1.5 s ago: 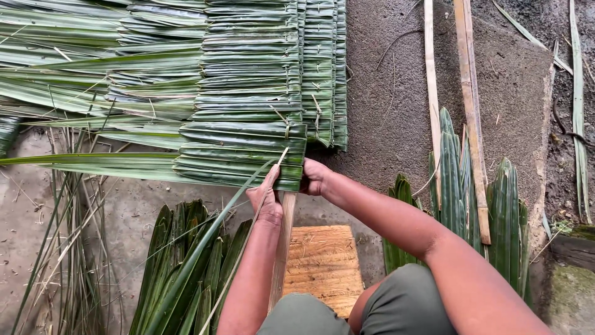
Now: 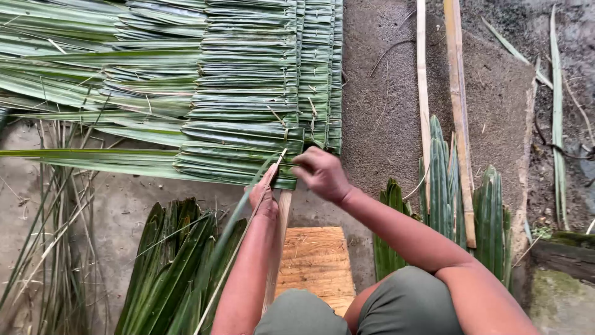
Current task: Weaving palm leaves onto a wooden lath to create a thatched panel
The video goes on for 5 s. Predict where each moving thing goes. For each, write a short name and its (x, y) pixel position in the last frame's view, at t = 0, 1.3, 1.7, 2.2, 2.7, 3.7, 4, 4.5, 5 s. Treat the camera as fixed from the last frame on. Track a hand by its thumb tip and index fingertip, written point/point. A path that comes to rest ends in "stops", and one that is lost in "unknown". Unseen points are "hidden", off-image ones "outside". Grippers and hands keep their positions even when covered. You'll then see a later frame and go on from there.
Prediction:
thin green stitching strip: (226, 233) hidden (275, 126) (330, 88) (338, 87) (305, 96) (246, 164) (255, 116) (222, 181)
palm thatch panel on a wooden lath: (246, 98) (230, 71) (231, 76) (236, 74) (239, 75) (232, 72) (236, 64) (248, 76) (251, 75)
left hand: (281, 166)/(274, 166) (273, 159)/(270, 155) (256, 157)/(253, 163) (259, 143)/(258, 152) (266, 147)/(264, 157) (268, 152)/(268, 159) (287, 155)/(281, 154) (284, 144)/(273, 144) (286, 151)/(278, 150)

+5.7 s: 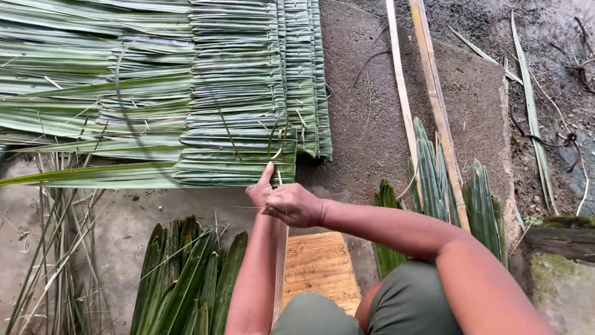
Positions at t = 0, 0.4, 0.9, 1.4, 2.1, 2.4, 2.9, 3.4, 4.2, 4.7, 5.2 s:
thin green stitching strip: (139, 140) (203, 146) (261, 100) (274, 199) (284, 205) (286, 207) (280, 195) (137, 256) stops
palm thatch panel on a wooden lath: (235, 98) (239, 98) (240, 95) (240, 92) (241, 94) (241, 95) (243, 100) (222, 177) stops
left hand: (269, 168)/(266, 181) (264, 168)/(260, 178) (272, 163)/(265, 165) (271, 161)/(272, 165) (270, 164)/(258, 167) (272, 168)/(255, 170) (265, 167)/(271, 180) (218, 316)/(211, 311) outside outside outside
right hand: (266, 212)/(272, 211) (253, 270)/(250, 258) (255, 189)/(270, 200) (271, 202)/(267, 189) (257, 240)/(279, 250) (257, 244)/(280, 252) (254, 256)/(265, 252) (295, 224)/(289, 205) (319, 271)/(318, 250) (327, 268)/(322, 250) (321, 268)/(319, 250)

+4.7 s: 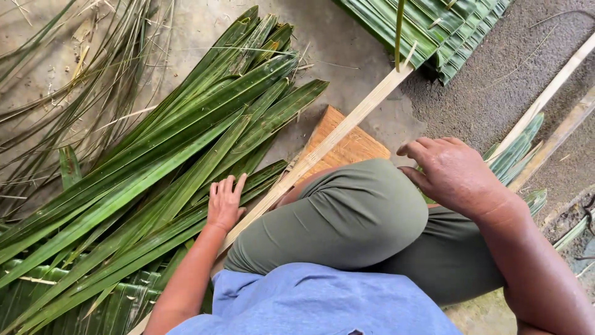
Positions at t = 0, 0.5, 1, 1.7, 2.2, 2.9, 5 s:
green palm leaf with yellowish edge: hidden hidden hidden (284, 78) (280, 84) (283, 81) outside
left hand: (243, 210)/(244, 174) (224, 159)/(220, 135) (240, 99)/(233, 87) (261, 130)/(260, 102) (258, 131)/(251, 125) (274, 135)/(262, 104) (259, 125)/(254, 119)
right hand: (400, 172)/(404, 155) (396, 168)/(401, 153) (400, 165)/(408, 155) (394, 164)/(403, 155) (393, 165)/(403, 155) (395, 164)/(403, 155) (584, 139)/outside

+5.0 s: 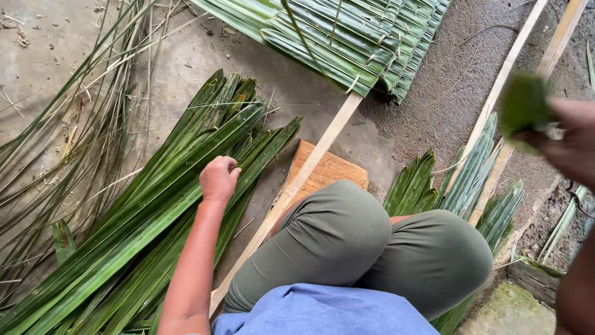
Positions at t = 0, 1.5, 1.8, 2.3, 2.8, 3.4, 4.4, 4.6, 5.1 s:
green palm leaf with yellowish edge: (523, 104) (304, 152) (314, 147) (322, 142) (296, 131) (374, 9) outside outside (280, 140)
long green palm leaf: (167, 186) (207, 178) (178, 178) (168, 180) (218, 141) outside outside outside (303, 243)
left hand: (239, 170)/(234, 165) (233, 152)/(236, 141) (212, 163)/(209, 156) (216, 159)/(208, 136) (220, 159)/(223, 134) outside (398, 99)/(402, 99) (432, 105)/(421, 96) (210, 197)/(140, 172)
right hand: (516, 133)/(530, 119) (329, 166)/(323, 154) (336, 160)/(331, 149) (337, 157)/(335, 144) (319, 150)/(314, 137) (411, 125)/(413, 115) (421, 63)/(431, 51) (428, 69)/(441, 57) (473, 240)/(505, 221)

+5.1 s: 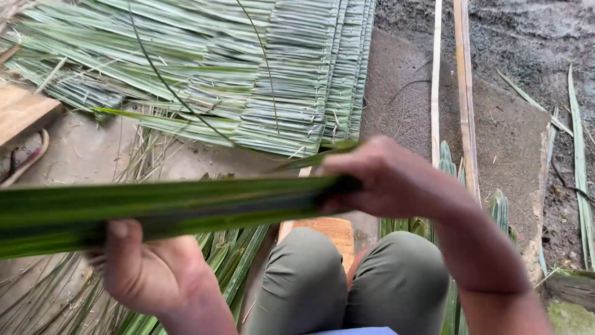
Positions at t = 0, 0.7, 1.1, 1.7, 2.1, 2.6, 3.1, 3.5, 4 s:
green palm leaf with yellowish edge: (214, 197) (311, 179) (306, 177) stops
long green palm leaf: (177, 221) (302, 187) (299, 186) (297, 185) (298, 186) (298, 185) (300, 185) stops
palm thatch panel on a wooden lath: (293, 74) (293, 74) (264, 82) (270, 89) (270, 85) (263, 76) (261, 80) (258, 81) (267, 82)
left hand: (140, 219)/(104, 212) (287, 173)/(277, 178) (292, 169)/(283, 170) (284, 171)/(277, 173) (304, 177)/(298, 178) (302, 170)/(296, 172) (299, 170)/(295, 173) stops
right hand: (318, 214)/(334, 197) (323, 187)/(326, 181) (319, 181)/(323, 177) (313, 181)/(319, 179) (314, 183)/(320, 182) (315, 183)/(320, 181) (313, 183)/(316, 179) (316, 183)/(320, 180) (317, 186)/(323, 184)

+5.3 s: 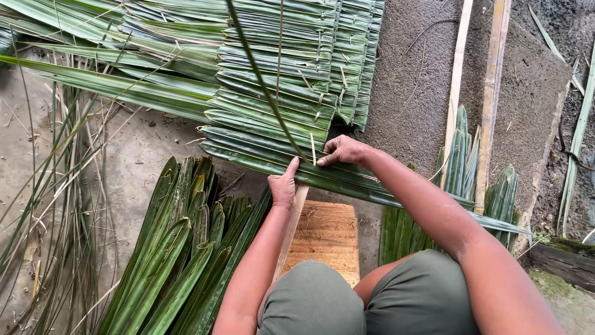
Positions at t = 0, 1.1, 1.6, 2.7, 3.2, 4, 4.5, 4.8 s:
green palm leaf with yellowish edge: (302, 159) (303, 162) (310, 165) (314, 162) (296, 156) (264, 150) (257, 147) (258, 148)
long green palm leaf: (300, 174) (300, 176) (305, 178) (306, 176) (281, 169) (260, 168) (250, 163) (252, 166)
palm thatch panel on a wooden lath: (277, 70) (275, 69) (279, 74) (274, 75) (275, 82) (275, 73) stops
left hand: (299, 155)/(292, 153) (298, 157)/(290, 156) (305, 160)/(292, 154) (303, 161)/(290, 156) (303, 159)/(293, 156) (250, 150)/(241, 159) (272, 153)/(271, 153) (235, 155)/(238, 151)
right hand: (318, 166)/(323, 161) (319, 164)/(320, 159) (319, 166)/(322, 163) (318, 174)/(323, 162) (300, 160)/(308, 163) (301, 162)/(305, 158) stops

